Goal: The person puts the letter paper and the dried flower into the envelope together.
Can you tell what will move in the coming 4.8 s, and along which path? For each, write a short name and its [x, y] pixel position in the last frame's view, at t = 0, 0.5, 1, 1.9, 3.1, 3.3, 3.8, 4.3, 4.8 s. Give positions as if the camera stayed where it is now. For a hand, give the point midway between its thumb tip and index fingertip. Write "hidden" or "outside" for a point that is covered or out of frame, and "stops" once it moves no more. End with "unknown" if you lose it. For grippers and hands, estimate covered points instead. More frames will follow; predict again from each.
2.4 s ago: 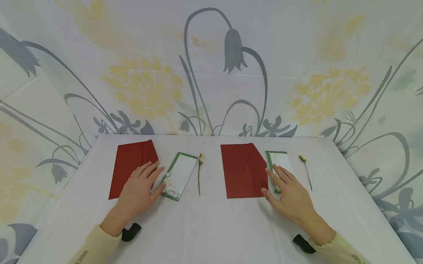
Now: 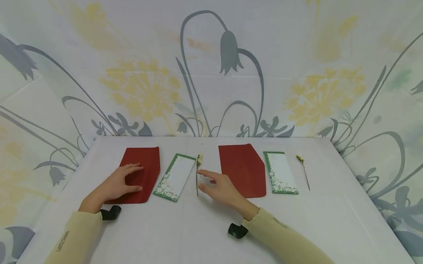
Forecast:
right hand: [200, 178] [183, 174] [169, 170] [153, 174] [151, 187] stops

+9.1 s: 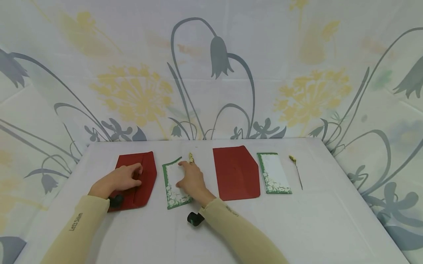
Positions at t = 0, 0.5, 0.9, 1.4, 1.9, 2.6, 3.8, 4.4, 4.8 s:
green-bordered letter paper: [176, 183] [176, 182] [176, 180] [177, 176] [170, 165] [155, 170] [145, 178] stops
right hand: [180, 174] [184, 170] [188, 170] [188, 167] [181, 160] [167, 164] [152, 173] [150, 174] [154, 174]

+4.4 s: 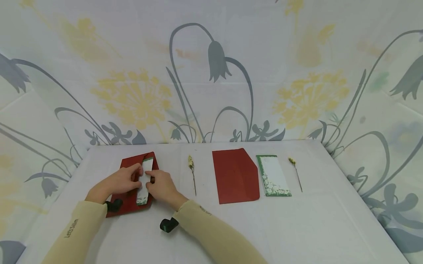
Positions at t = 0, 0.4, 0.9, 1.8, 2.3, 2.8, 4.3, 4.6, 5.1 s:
green-bordered letter paper: [144, 181] [144, 182] [142, 183] [139, 189] [140, 191] hidden hidden hidden hidden
right hand: [149, 176] [154, 177] [148, 180] [147, 179] [153, 180] [163, 176] [195, 173] stops

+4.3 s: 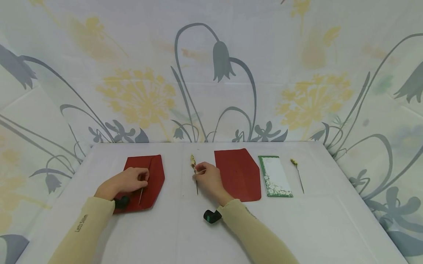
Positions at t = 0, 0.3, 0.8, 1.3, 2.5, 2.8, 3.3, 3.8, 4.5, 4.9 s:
yellow dried flower: [195, 173] [195, 173] [195, 173] [193, 174] [192, 175] [192, 173] [184, 172] [172, 169] [154, 170] [148, 177]
right hand: [197, 172] [196, 173] [197, 173] [197, 172] [195, 175] [192, 173] [184, 171] [174, 167] [157, 168] [152, 174]

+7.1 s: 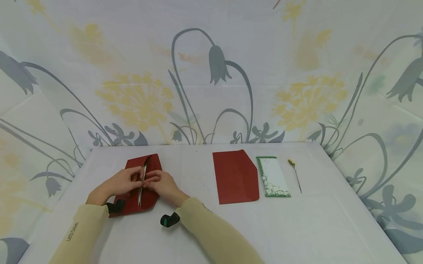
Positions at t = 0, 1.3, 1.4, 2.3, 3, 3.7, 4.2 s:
right hand: [148, 179] [154, 182] [153, 183] [148, 196] [151, 195] [167, 191] [188, 187]

